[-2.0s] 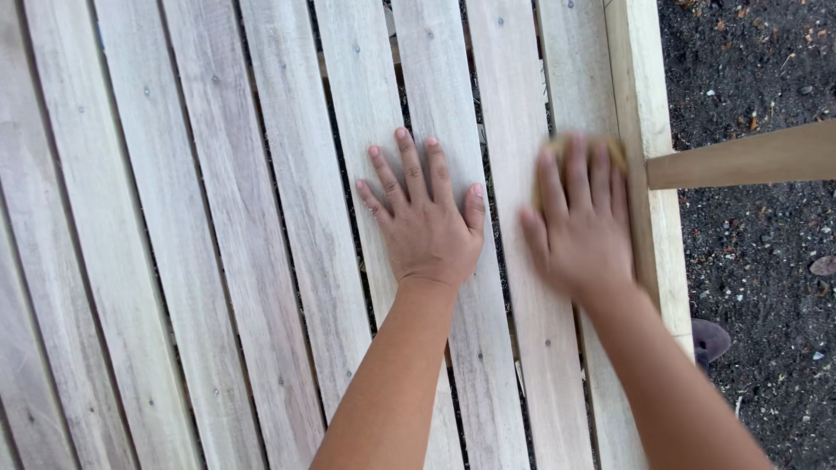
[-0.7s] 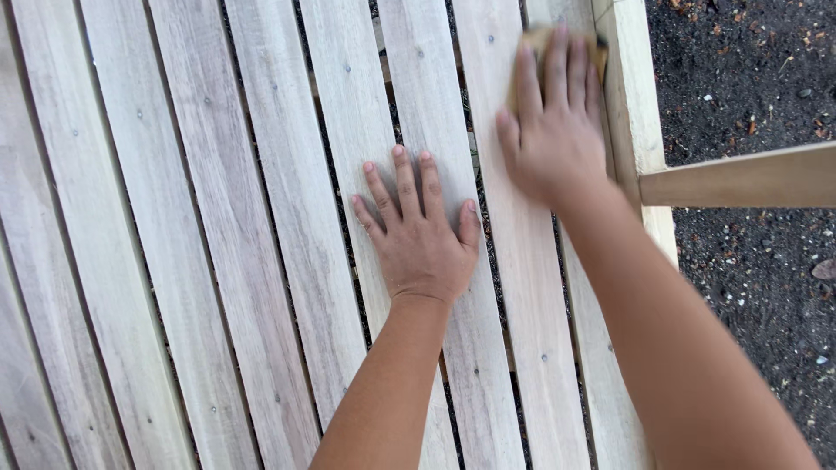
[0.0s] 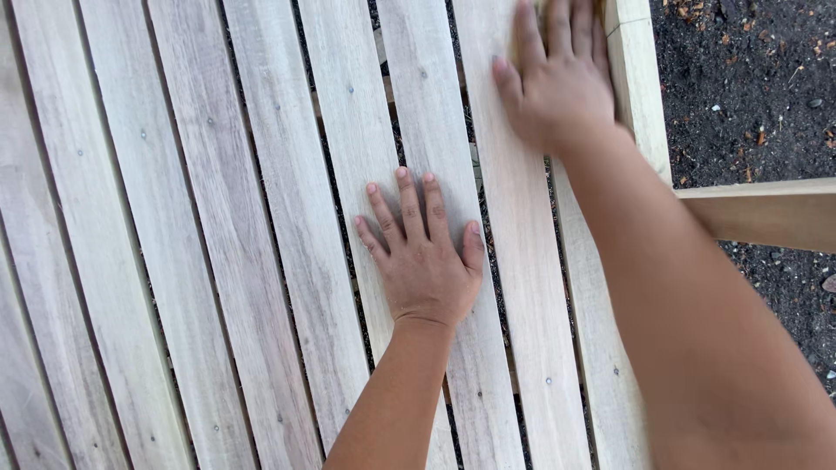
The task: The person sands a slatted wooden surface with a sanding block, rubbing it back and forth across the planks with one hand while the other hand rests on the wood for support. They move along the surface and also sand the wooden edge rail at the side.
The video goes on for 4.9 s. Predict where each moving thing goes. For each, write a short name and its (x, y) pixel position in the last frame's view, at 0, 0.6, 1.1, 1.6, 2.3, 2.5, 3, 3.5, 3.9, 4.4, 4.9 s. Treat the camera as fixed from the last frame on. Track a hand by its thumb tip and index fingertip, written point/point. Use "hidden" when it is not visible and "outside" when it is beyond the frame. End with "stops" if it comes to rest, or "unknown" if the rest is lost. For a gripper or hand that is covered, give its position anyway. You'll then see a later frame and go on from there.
folded tan sandpaper: (555, 26) (605, 294) (564, 55) (590, 224) (609, 324) (597, 251) (569, 87) (582, 216) (555, 76) (583, 246) (571, 162)
left hand: (471, 223)/(423, 175) (470, 221)/(424, 172) (470, 220)/(423, 171) (470, 225)/(425, 175) (472, 217)/(426, 168) (471, 225)/(426, 174) (468, 224)/(424, 174) (467, 233)/(423, 185) (467, 236)/(423, 187) (468, 242)/(424, 194) (469, 235)/(424, 187)
right hand: (497, 62)/outside (546, 333)/(577, 270) (504, 102)/(534, 28) (532, 262)/(559, 200) (552, 358)/(582, 294) (542, 292)/(567, 229) (514, 135)/(543, 69) (529, 256)/(558, 197) (499, 122)/(525, 57) (530, 289)/(556, 231) (519, 205)/(543, 143)

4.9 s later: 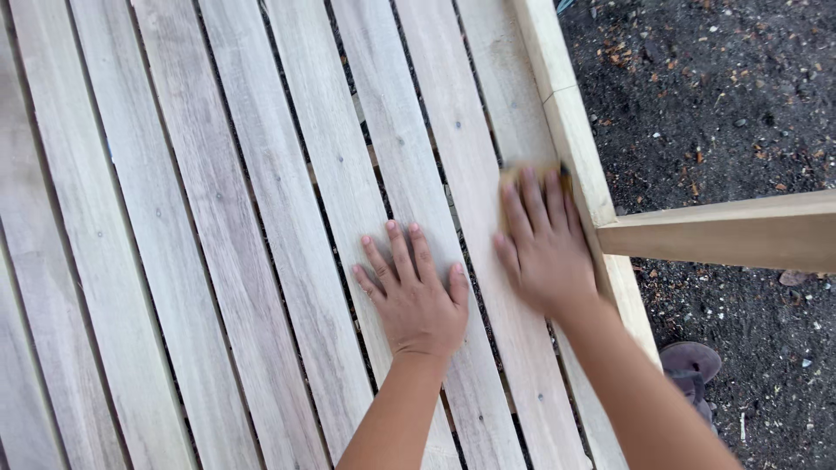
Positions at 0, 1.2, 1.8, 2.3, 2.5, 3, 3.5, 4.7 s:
folded tan sandpaper: (536, 193) outside (550, 65) (564, 102) (572, 144) (566, 117) (563, 107) (537, 38)
left hand: (453, 266)/(408, 227) (404, 175)/(379, 132) (406, 183)/(380, 140) stops
right hand: (496, 235)/(510, 179) outside (549, 121)/(561, 47) (565, 113)/(608, 100) (566, 149)/(588, 145) (556, 103)/(581, 100) (551, 107)/(572, 121) (533, 56)/(571, 12)

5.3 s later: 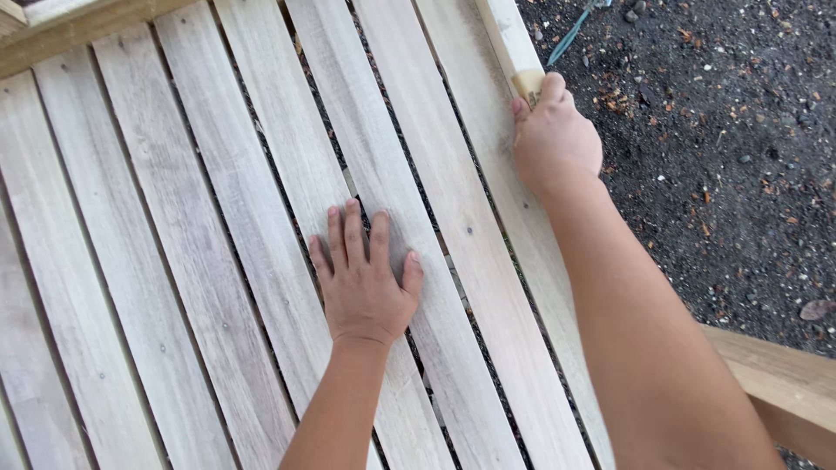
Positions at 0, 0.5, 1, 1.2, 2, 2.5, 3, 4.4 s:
folded tan sandpaper: (530, 87) (559, 163) (575, 209) (556, 160) (557, 160) (561, 156) (524, 59) (552, 123)
right hand: (519, 103)/(549, 104) (553, 186)/(584, 134) (568, 232)/(590, 174) (546, 187)/(573, 135) (548, 179)/(575, 125) (558, 182)/(584, 125) (521, 88)/(544, 28) (545, 153)/(577, 103)

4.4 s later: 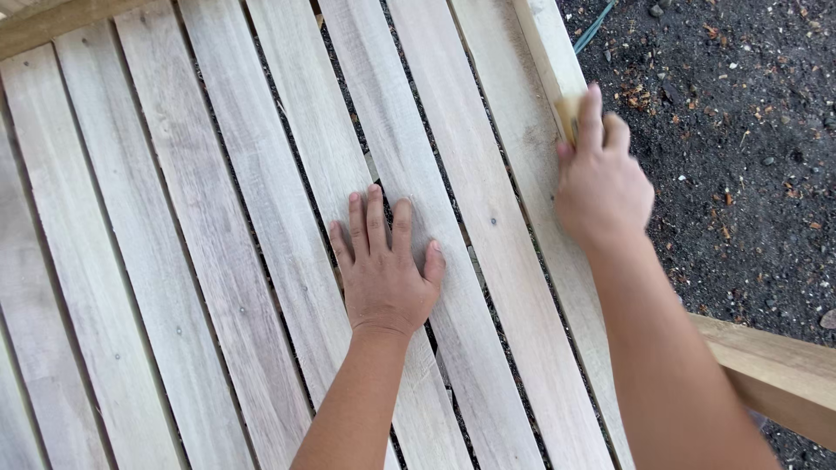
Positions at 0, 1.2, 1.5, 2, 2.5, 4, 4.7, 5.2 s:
folded tan sandpaper: (575, 117) (579, 119) (530, 268) (554, 356) (655, 357) (651, 388) (672, 412) (627, 302)
left hand: (430, 244)/(400, 202) (434, 241)/(404, 197) (432, 231)/(402, 190) (463, 296)/(429, 254) (480, 339)/(441, 300) (498, 355)/(452, 319) (501, 352)/(453, 314) (497, 349)/(450, 311)
right hand: (566, 148)/(602, 98) (574, 144)/(595, 86) (514, 293)/(534, 245) (536, 374)/(537, 333) (681, 346)/(661, 324) (653, 403)/(671, 376) (671, 422)/(685, 406) (622, 317)/(644, 308)

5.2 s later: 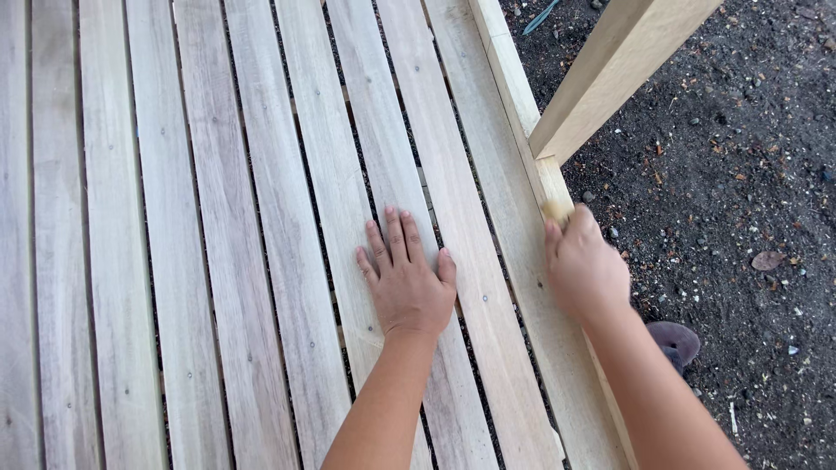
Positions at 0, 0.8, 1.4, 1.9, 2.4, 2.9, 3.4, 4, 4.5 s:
folded tan sandpaper: (558, 215) (559, 224) (547, 179) (602, 344) (543, 165) (588, 302) (572, 256) (542, 164) (598, 327)
right hand: (551, 224)/(575, 226) (549, 238)/(575, 235) (534, 194)/(563, 200) (591, 345)/(621, 338) (527, 177)/(559, 184) (573, 305)/(605, 320) (561, 267)/(590, 277) (530, 176)/(562, 185) (595, 328)/(620, 298)

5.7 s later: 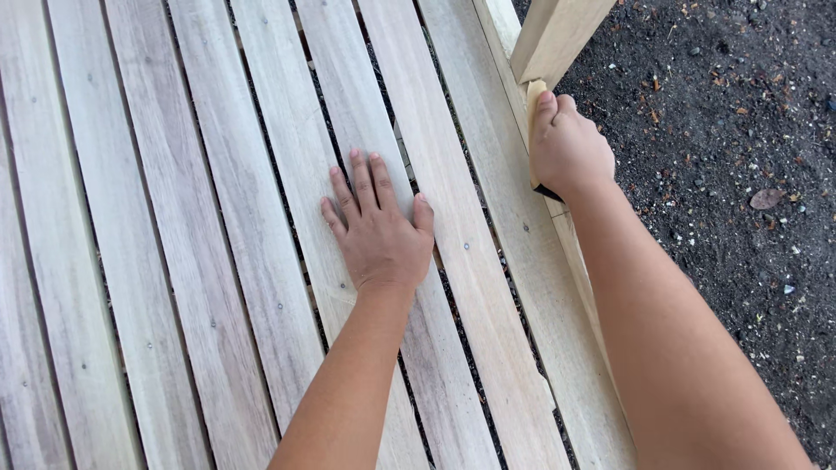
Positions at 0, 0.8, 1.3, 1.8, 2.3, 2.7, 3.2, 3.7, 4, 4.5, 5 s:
folded tan sandpaper: (537, 120) (533, 120) (598, 298) (531, 106) (602, 307) (526, 103) (581, 294) (541, 193) (611, 380) (530, 178) (581, 296)
left hand: (417, 199)/(370, 157) (413, 200)/(366, 157) (415, 199)/(369, 156) (415, 199)/(368, 158) (414, 197)/(369, 155) (415, 201)/(369, 159) (421, 217)/(384, 180) (467, 311)/(432, 265) (464, 300)/(430, 255) stops
right hand: (548, 97)/(554, 120) (529, 123)/(553, 144) (584, 307)/(619, 302) (516, 132)/(551, 132) (583, 311)/(616, 312) (514, 125)/(554, 109) (575, 306)/(604, 256) (539, 217)/(563, 162) (604, 400)/(636, 342) (527, 196)/(562, 141) (572, 312)/(614, 270)

